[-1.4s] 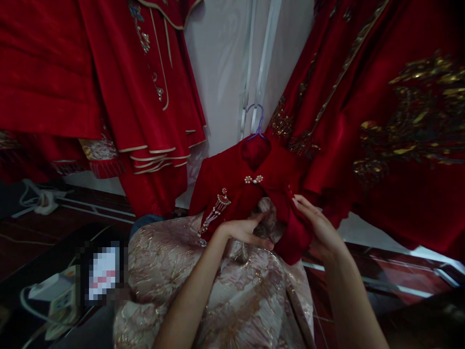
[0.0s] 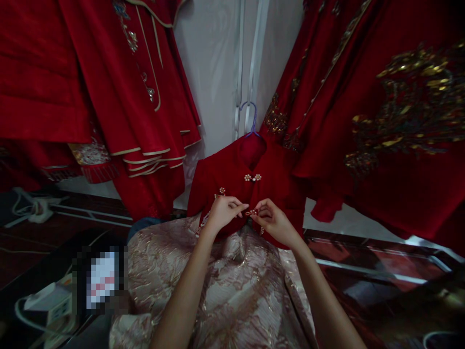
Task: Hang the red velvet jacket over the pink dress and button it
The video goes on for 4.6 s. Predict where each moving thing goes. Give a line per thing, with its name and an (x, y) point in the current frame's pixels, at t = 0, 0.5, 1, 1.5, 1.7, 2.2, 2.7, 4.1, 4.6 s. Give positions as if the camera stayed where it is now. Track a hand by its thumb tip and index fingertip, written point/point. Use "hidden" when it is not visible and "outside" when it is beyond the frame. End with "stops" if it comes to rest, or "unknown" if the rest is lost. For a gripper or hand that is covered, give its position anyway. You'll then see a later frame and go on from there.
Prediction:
left hand: (247, 205)/(244, 209) (231, 200)/(226, 195) (232, 199)/(229, 193) (231, 197)/(229, 194) (231, 199)/(229, 195) (225, 230)/(220, 216) (229, 234)/(233, 227) (232, 225)/(230, 223) (224, 219)/(223, 215)
right hand: (253, 214)/(257, 210) (258, 217)/(253, 211) (235, 195)/(230, 190) (234, 194)/(230, 191) (235, 195)/(233, 191) (255, 220)/(255, 214) (249, 223)/(254, 220) (235, 220)/(235, 220) (244, 213)/(241, 210)

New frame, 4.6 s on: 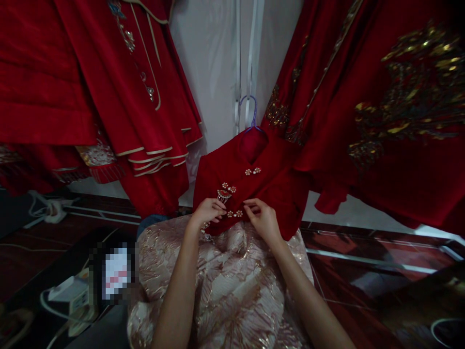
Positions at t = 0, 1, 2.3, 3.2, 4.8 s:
red velvet jacket: (250, 184) (248, 182) (249, 184) (251, 184) (255, 151)
pink brocade dress: (228, 287) (228, 287) (228, 287) (228, 287) (243, 264)
left hand: (228, 213)/(226, 210) (239, 219)/(234, 217) (227, 191)/(229, 190) (242, 180)/(242, 184) unknown
right hand: (247, 207)/(244, 204) (243, 217)/(244, 214) (251, 228)/(249, 224) (261, 231)/(257, 226) (286, 139)/(292, 147)

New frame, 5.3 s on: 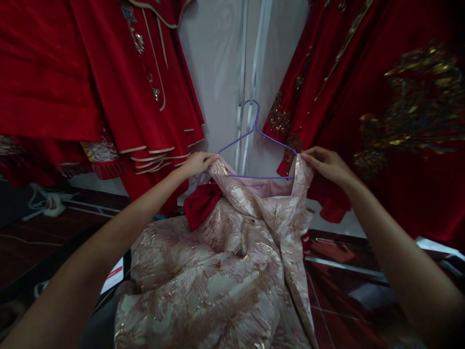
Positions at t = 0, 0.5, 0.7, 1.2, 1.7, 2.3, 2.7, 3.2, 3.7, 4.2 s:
left hand: (218, 159)/(218, 163) (204, 184)/(202, 192) (228, 180)/(229, 184) (249, 189)/(249, 192) (246, 189)/(248, 191) (261, 188)/(263, 191) (235, 164)/(237, 168) (205, 172)/(206, 174) (211, 159)/(213, 162) (207, 177)/(212, 175)
right hand: (303, 156)/(301, 156) (317, 183)/(316, 184) (306, 182)/(305, 182) (338, 167)/(338, 165) (341, 161)/(341, 159) (310, 148)/(307, 148) (300, 149)/(300, 149) (297, 149)/(299, 149) (298, 149)/(301, 151) (297, 149)/(302, 152)

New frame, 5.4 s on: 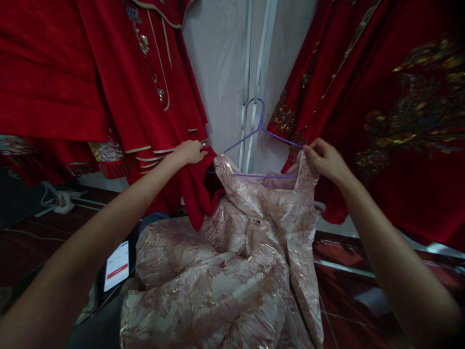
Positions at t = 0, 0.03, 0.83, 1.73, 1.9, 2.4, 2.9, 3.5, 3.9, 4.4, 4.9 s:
red velvet jacket: (198, 186) (199, 186) (221, 182) (218, 174) (222, 169) (254, 166) (264, 170) (264, 178) (260, 186) stops
pink brocade dress: (238, 267) (238, 266) (232, 289) stops
purple wire hanger: (260, 139) (260, 138) (257, 141) (254, 140) (254, 140) (258, 139) (259, 140) (259, 129) stops
left hand: (208, 153)/(204, 152) (209, 153)/(205, 153) (235, 136)/(235, 143) (234, 134)/(238, 140) (232, 134)/(233, 138) (235, 137)/(237, 141) (233, 141)/(234, 146) (221, 146)/(220, 143) (248, 184)/(248, 181) (251, 184)/(249, 181) (251, 185)/(254, 181)
right hand: (303, 147)/(310, 153) (302, 147)/(310, 153) (266, 167)/(271, 170) (254, 170)/(254, 170) (261, 166)/(262, 160) unknown

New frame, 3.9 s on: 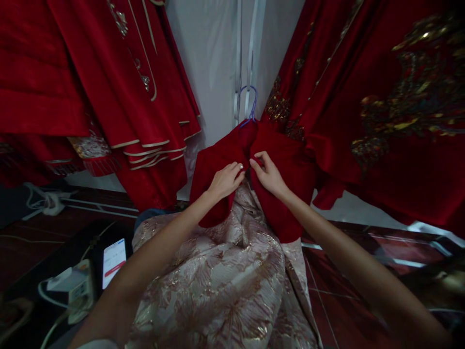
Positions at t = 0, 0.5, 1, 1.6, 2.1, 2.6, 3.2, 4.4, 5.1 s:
left hand: (243, 174)/(242, 172) (246, 175)/(243, 172) (246, 175)/(248, 172) (248, 175)/(248, 172) (250, 174)/(252, 173) (248, 184)/(252, 181) (218, 188)/(217, 184) (227, 188)/(226, 181) (223, 184)/(222, 180)
right hand: (253, 160)/(254, 159) (257, 171)/(254, 164) (253, 172)/(253, 168) (254, 170)/(251, 163) (253, 169)/(251, 161) (255, 196)/(261, 177) (270, 201)/(271, 188) (228, 185)/(230, 176) (228, 182)/(229, 174)

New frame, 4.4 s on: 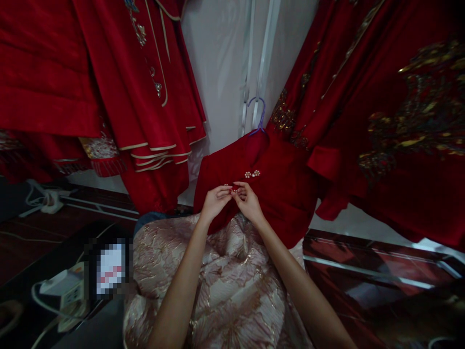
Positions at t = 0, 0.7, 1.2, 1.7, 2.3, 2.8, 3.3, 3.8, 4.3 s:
left hand: (233, 196)/(232, 189) (229, 191)/(228, 187) (228, 192)/(228, 189) (227, 192)/(226, 189) (221, 213)/(219, 205) (235, 215)/(230, 206) (238, 213)/(236, 206) (243, 215)/(242, 211) (242, 215)/(242, 210)
right hand: (234, 193)/(235, 184) (233, 190)/(235, 182) (233, 188)/(234, 179) (231, 189)/(232, 179) (255, 210)/(251, 209) (250, 220)/(252, 215) (252, 217)/(254, 212) (245, 212)/(248, 208) (247, 210)/(247, 207)

